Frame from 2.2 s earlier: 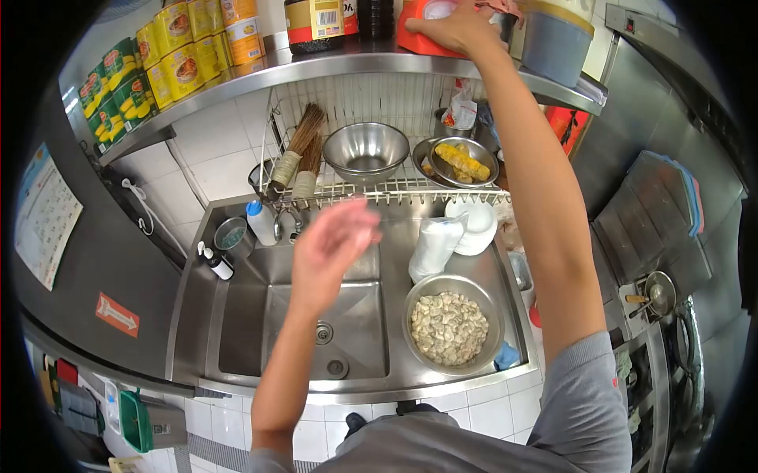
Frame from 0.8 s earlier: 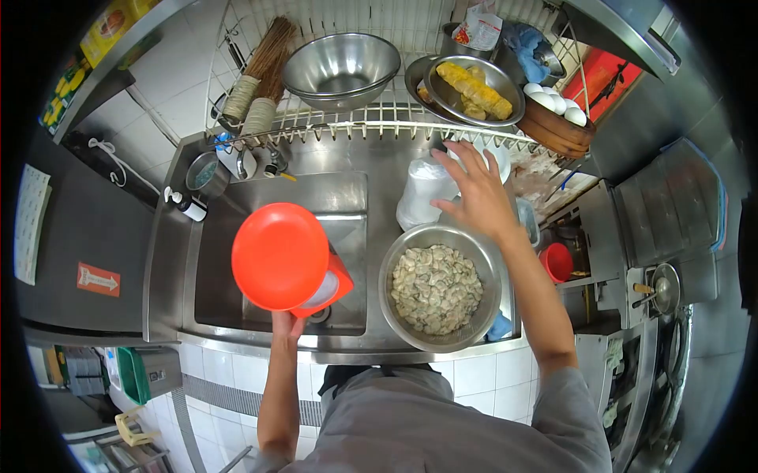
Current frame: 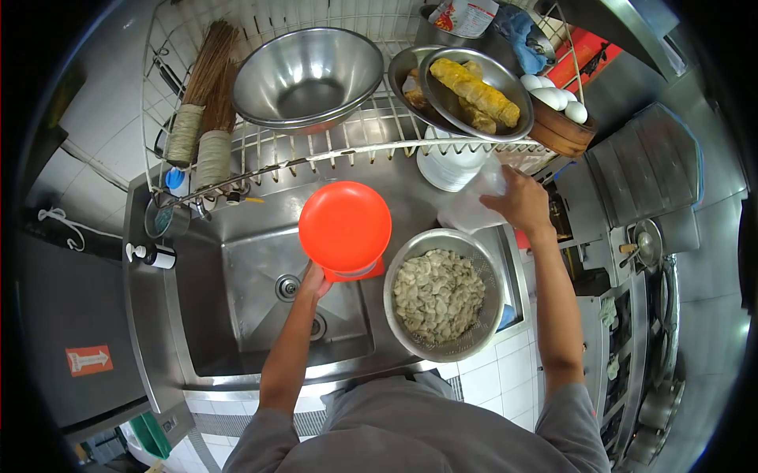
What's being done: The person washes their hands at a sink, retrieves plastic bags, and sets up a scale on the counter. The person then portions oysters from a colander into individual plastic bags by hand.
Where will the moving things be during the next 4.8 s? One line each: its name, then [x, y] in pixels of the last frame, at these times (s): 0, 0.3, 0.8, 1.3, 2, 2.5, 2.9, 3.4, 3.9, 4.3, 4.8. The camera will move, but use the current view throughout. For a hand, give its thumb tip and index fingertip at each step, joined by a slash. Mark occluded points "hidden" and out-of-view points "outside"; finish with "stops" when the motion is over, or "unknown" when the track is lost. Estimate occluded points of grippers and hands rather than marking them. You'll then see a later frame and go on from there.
red kitchen scale: [346, 234] [351, 226] [335, 230] [354, 212] [379, 200] [433, 209] [435, 210] [441, 213] stops
pack of plastic bags: [474, 201] [499, 210] [500, 210] [524, 227] stops
steel colander of oysters: [443, 294] [443, 294] [443, 294] [443, 294] [443, 296] [441, 311] [441, 309] [444, 309] [444, 309] [446, 309] [455, 320]
left hand: [324, 243]/[333, 236] [326, 238]/[339, 232] [309, 244]/[324, 237] [326, 224]/[342, 219] [353, 209]/[367, 206] [402, 210]/[401, 204] [404, 216]/[399, 209] [424, 237]/[412, 203] [417, 231]/[404, 196] [418, 295]/[416, 260] [409, 311]/[401, 279]
right hand: [485, 200]/[500, 172] [508, 214]/[527, 187] [510, 210]/[527, 184] [536, 227]/[574, 193] [469, 343]/[472, 328] [468, 358]/[472, 344] [470, 356]/[475, 341] [493, 345]/[515, 329] [550, 214]/[551, 208] [550, 209]/[551, 204] [554, 202]/[555, 197]

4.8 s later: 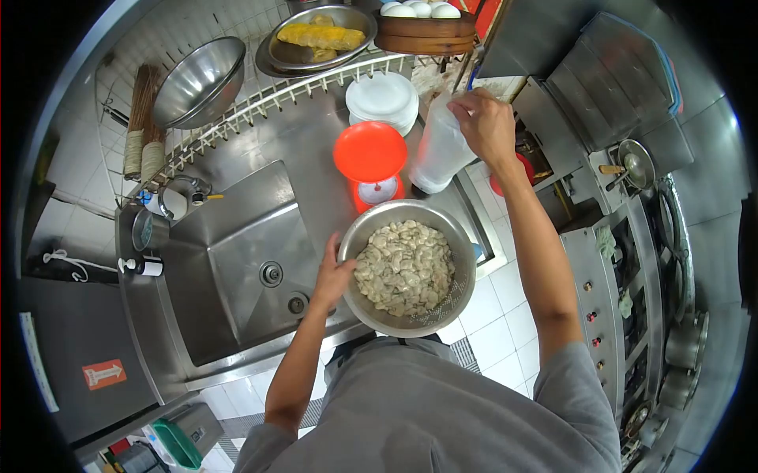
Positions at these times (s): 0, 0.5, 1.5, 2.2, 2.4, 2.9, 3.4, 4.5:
clear plastic bag: [447, 128] [455, 103] [381, 210] [323, 231] [310, 241] [304, 229] [313, 224] [326, 217]
left hand: [351, 264]/[339, 234] [346, 220]/[341, 200] [317, 204]/[321, 192] [315, 258]/[324, 248] [294, 257]/[301, 243] [298, 246]/[298, 230] [316, 244]/[310, 212] [332, 235]/[314, 199]
right hand: [455, 108]/[456, 103] [467, 49]/[468, 48] [457, 193]/[464, 185] [358, 232]/[359, 214] [400, 251]/[405, 216] [397, 277]/[390, 241] [415, 256]/[412, 247] [333, 203]/[333, 200]

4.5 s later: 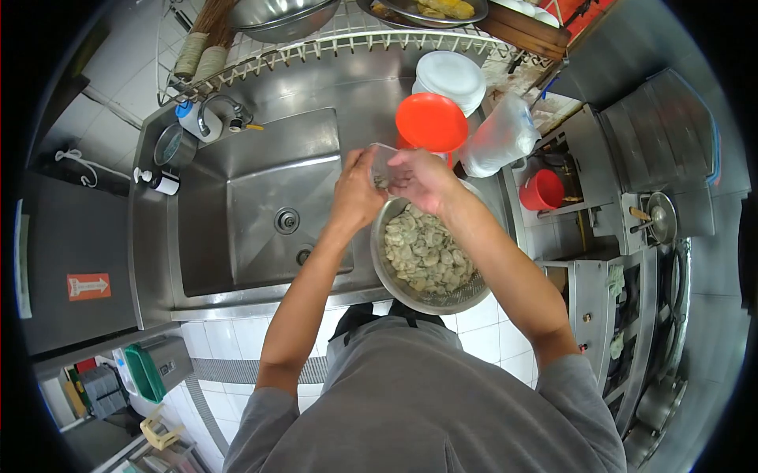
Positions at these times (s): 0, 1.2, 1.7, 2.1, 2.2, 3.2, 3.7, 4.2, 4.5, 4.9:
clear plastic bag: [381, 169] [389, 180] [385, 149] [453, 103] [453, 106] [447, 106] [435, 103] [443, 101] [446, 103] [405, 93]
left hand: [383, 188]/[374, 148] [377, 197]/[377, 159] [370, 157]/[374, 116] [433, 96]/[431, 62] [432, 96]/[430, 65] [429, 108]/[427, 82] [425, 100]/[425, 72] [431, 93]/[429, 68] [428, 86]/[425, 66] [367, 69]/[380, 46]
right hand: [394, 157]/[392, 155] [419, 179]/[412, 185] [443, 192]/[440, 177] [453, 264]/[458, 243] [455, 263]/[458, 247] [476, 238]/[470, 227] [439, 77]/[437, 77] [475, 227]/[470, 220] [459, 267]/[454, 258] [462, 251]/[469, 228]

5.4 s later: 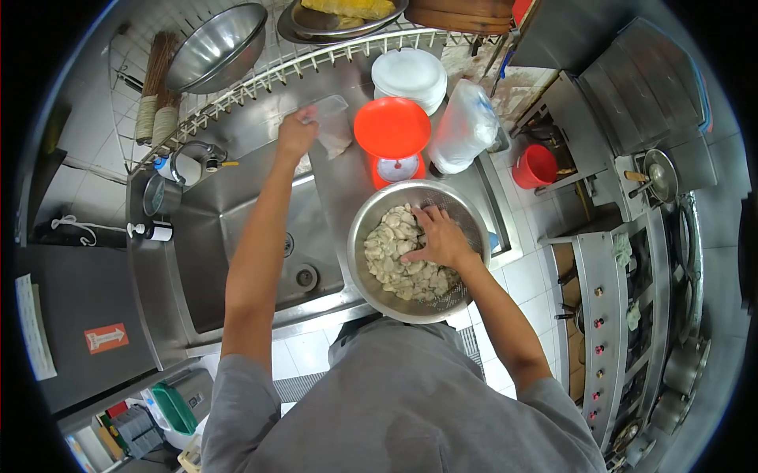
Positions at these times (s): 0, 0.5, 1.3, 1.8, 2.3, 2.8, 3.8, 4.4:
left hand: [315, 124]/[316, 110] [466, 111]/[478, 93] [499, 87]/[503, 83] [488, 130]/[500, 107] [409, 242]/[427, 230] [420, 222]/[421, 218] [418, 219]/[417, 210] [490, 74]/[503, 70]
right hand: [406, 260]/[416, 208] [408, 256]/[406, 223] [437, 237]/[429, 218] [453, 234]/[443, 213] [432, 230]/[418, 229] [432, 233]/[428, 221] [440, 236]/[437, 228] [407, 268]/[406, 220]

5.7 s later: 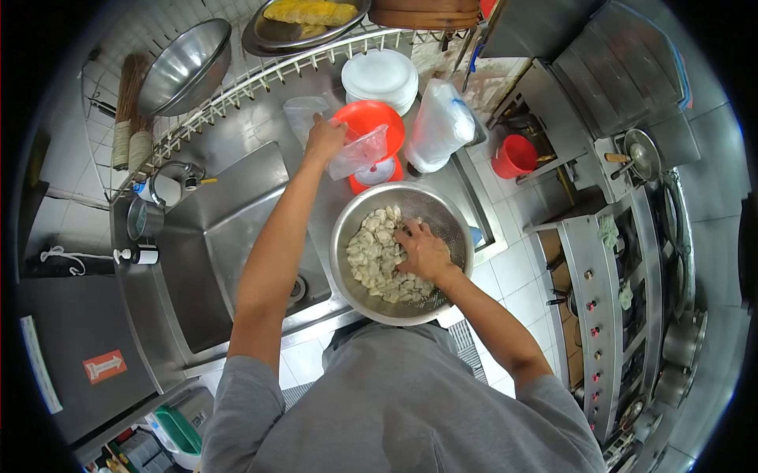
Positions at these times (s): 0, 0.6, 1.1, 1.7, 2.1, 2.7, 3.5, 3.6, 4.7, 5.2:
clear plastic bag: [359, 151] [359, 149] [313, 182] [269, 208] [273, 205] [281, 239] [281, 247] [267, 248] [360, 209] [333, 186]
left hand: [347, 121]/[320, 118] [343, 122]/[337, 125] [300, 150]/[293, 148] [263, 228]/[260, 234] [274, 229]/[263, 230] [265, 247]/[261, 241] [269, 244]/[267, 229] [262, 258]/[259, 244] [360, 221]/[361, 170] [317, 206]/[308, 163]
right hand: [403, 271]/[397, 234] [399, 248]/[396, 240] [402, 252]/[402, 243] [430, 238]/[424, 235] [481, 215]/[470, 208] [497, 149]/[494, 154] [404, 271]/[388, 237] [406, 264]/[392, 237] [368, 186]/[356, 162] [351, 206]/[338, 185]

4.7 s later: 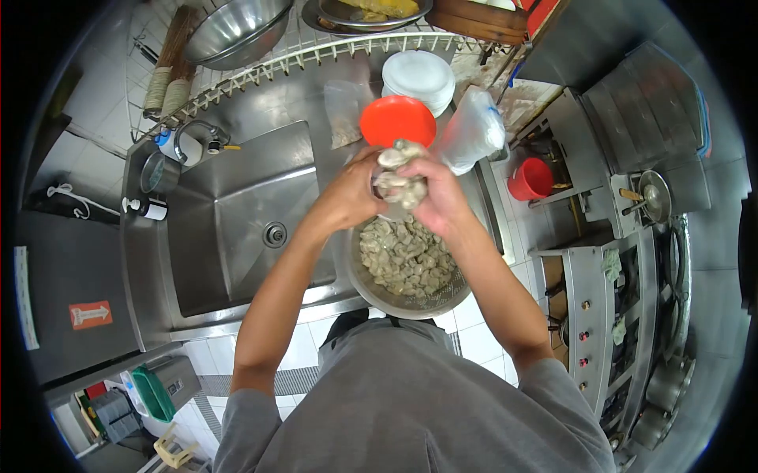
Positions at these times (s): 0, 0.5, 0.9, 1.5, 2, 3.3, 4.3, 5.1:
clear plastic bag: [386, 193] [363, 167] [348, 159] [368, 176] [346, 166] [409, 105] [324, 145] [333, 100]
left hand: [385, 204]/[394, 157] [344, 184]/[342, 142] [334, 176]/[329, 135] [351, 196]/[352, 159] [335, 180]/[336, 138] [398, 93]/[385, 83] [299, 120]/[315, 96] [326, 97]/[322, 82]
right hand: [402, 169]/[393, 146] [380, 187]/[370, 166] [405, 258]/[401, 231] [427, 222]/[421, 212] [348, 156]/[348, 151] [455, 232]/[448, 228] [447, 236]/[443, 227] [441, 251]/[451, 233]

